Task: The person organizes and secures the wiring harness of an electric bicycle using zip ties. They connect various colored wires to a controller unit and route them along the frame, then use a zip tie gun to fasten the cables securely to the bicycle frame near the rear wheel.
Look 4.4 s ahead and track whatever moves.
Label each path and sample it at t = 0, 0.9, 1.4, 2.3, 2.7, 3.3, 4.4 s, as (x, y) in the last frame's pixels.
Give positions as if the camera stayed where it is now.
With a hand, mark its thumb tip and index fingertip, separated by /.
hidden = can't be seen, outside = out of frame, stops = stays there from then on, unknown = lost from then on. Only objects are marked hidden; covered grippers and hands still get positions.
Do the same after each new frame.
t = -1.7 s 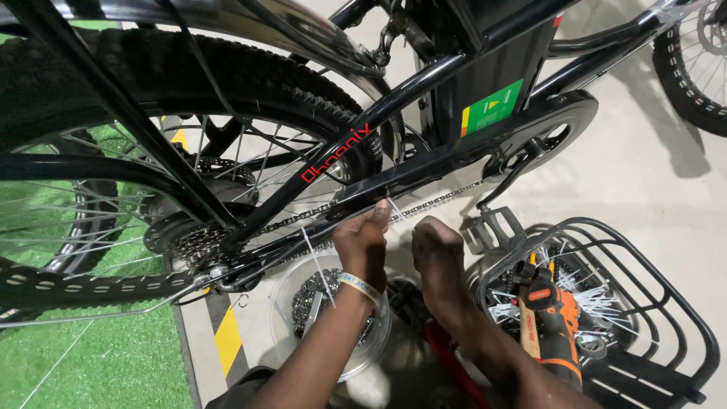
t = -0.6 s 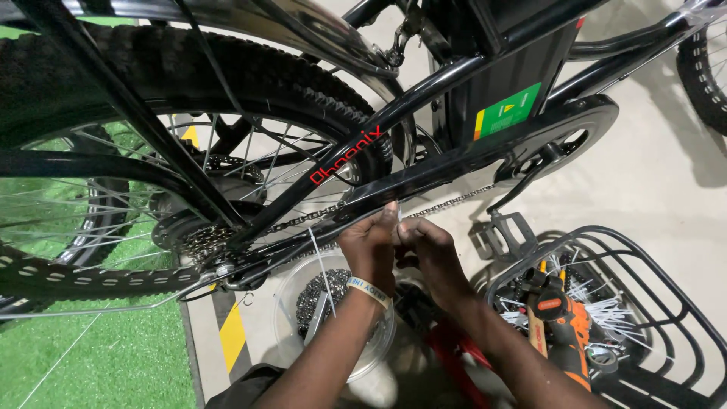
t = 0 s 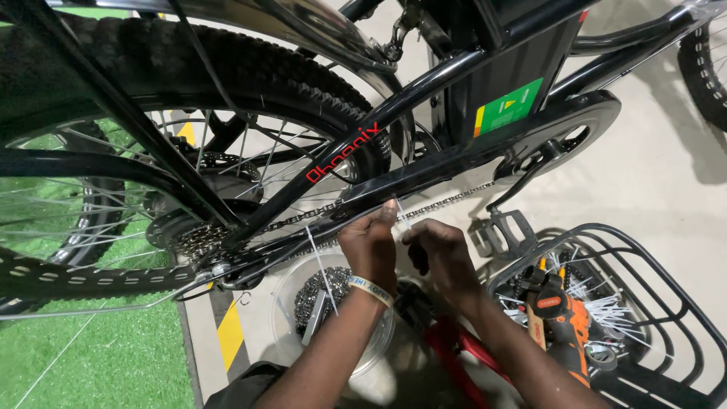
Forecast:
left hand: (391, 203)/(394, 209) (389, 199)/(389, 206) (391, 201)/(392, 208) (386, 201)/(384, 205) (386, 211)/(386, 213) (390, 202)/(387, 206) (409, 218)/(416, 210)
right hand: (416, 230)/(407, 245) (408, 231)/(404, 240) (407, 215)/(405, 224) (406, 222)/(394, 228) (407, 228)/(398, 236) (414, 225)/(407, 233) (454, 263)/(440, 264)

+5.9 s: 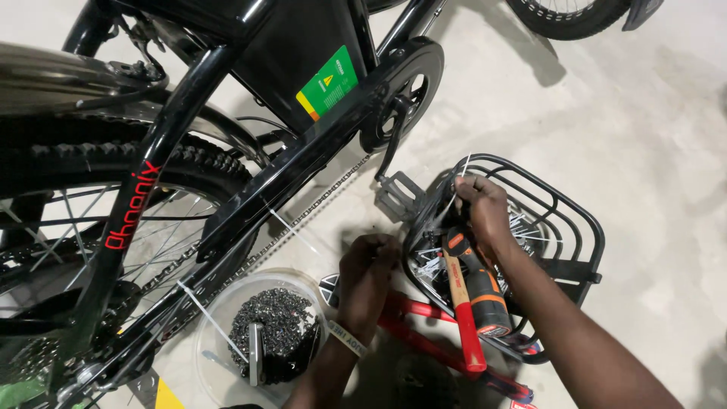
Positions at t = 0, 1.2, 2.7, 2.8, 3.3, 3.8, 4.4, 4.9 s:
white zip tie: (460, 182) (394, 205) (305, 250) (301, 249) (331, 160) (328, 168) (320, 172) (347, 231)
left hand: (393, 246)/(396, 240) (350, 258)/(359, 253) (300, 252)/(304, 250) (301, 251)/(304, 247) (278, 211)/(276, 225) (299, 212)/(292, 204) (280, 195)/(284, 203) (312, 224)/(279, 226)
right hand: (459, 183)/(455, 189) (408, 186)/(414, 174) (322, 266)/(312, 250) (324, 262)/(313, 263) (311, 173)/(312, 179) (296, 188)/(301, 188) (294, 190)/(288, 189) (340, 213)/(321, 223)

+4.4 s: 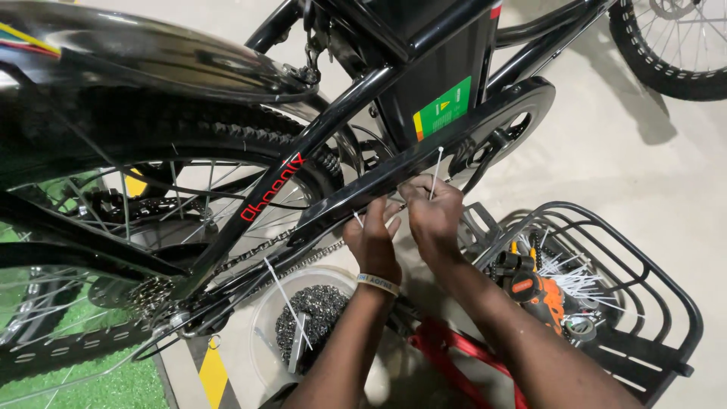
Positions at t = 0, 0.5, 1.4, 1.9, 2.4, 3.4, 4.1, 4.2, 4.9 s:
white zip tie: (434, 180) (446, 243) (482, 230) (440, 221) (431, 209) (417, 219) (409, 223) (404, 216) (407, 202)
left hand: (388, 193)/(383, 200) (403, 226)/(368, 220) (454, 279)/(466, 267) (403, 219)/(402, 223) (405, 226)/(391, 214) (419, 211)/(402, 204) (397, 199)/(389, 194) (393, 198)/(387, 194) (391, 196)/(375, 176)
right hand: (404, 191)/(399, 189) (444, 224)/(421, 229) (486, 210)/(471, 202) (450, 236)/(451, 215) (469, 224)/(462, 221) (441, 231)/(425, 235) (424, 236)/(418, 233) (421, 235)/(411, 230) (397, 189)/(392, 195)

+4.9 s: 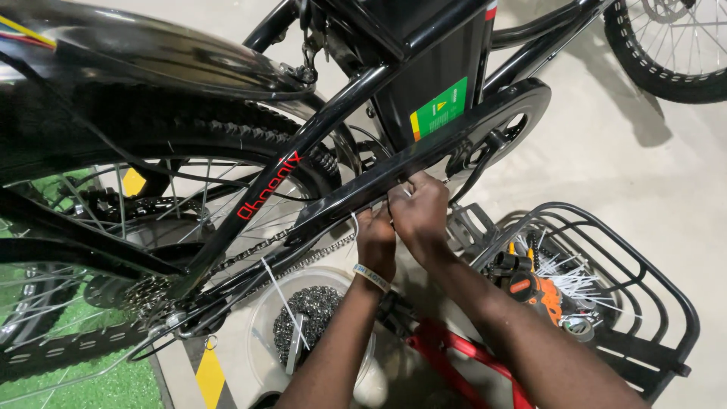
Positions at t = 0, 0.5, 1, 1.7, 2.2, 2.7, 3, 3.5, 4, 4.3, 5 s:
left hand: (386, 196)/(371, 177) (409, 213)/(394, 199) (370, 210)/(396, 200) (409, 211)/(399, 223) (393, 207)/(395, 210) (416, 222)/(392, 201) (401, 198)/(397, 191) (408, 194)/(407, 188) (411, 193)/(407, 186) (405, 189)/(402, 187) (411, 190)/(406, 188)
right hand: (392, 188)/(387, 194) (411, 190)/(408, 187) (415, 196)/(412, 187) (398, 180)/(388, 171) (396, 184)/(391, 181) (417, 184)/(411, 191) (406, 196)/(396, 199) (424, 208)/(424, 200) (430, 212)/(422, 199) (431, 212)/(422, 200) (425, 211)/(421, 200)

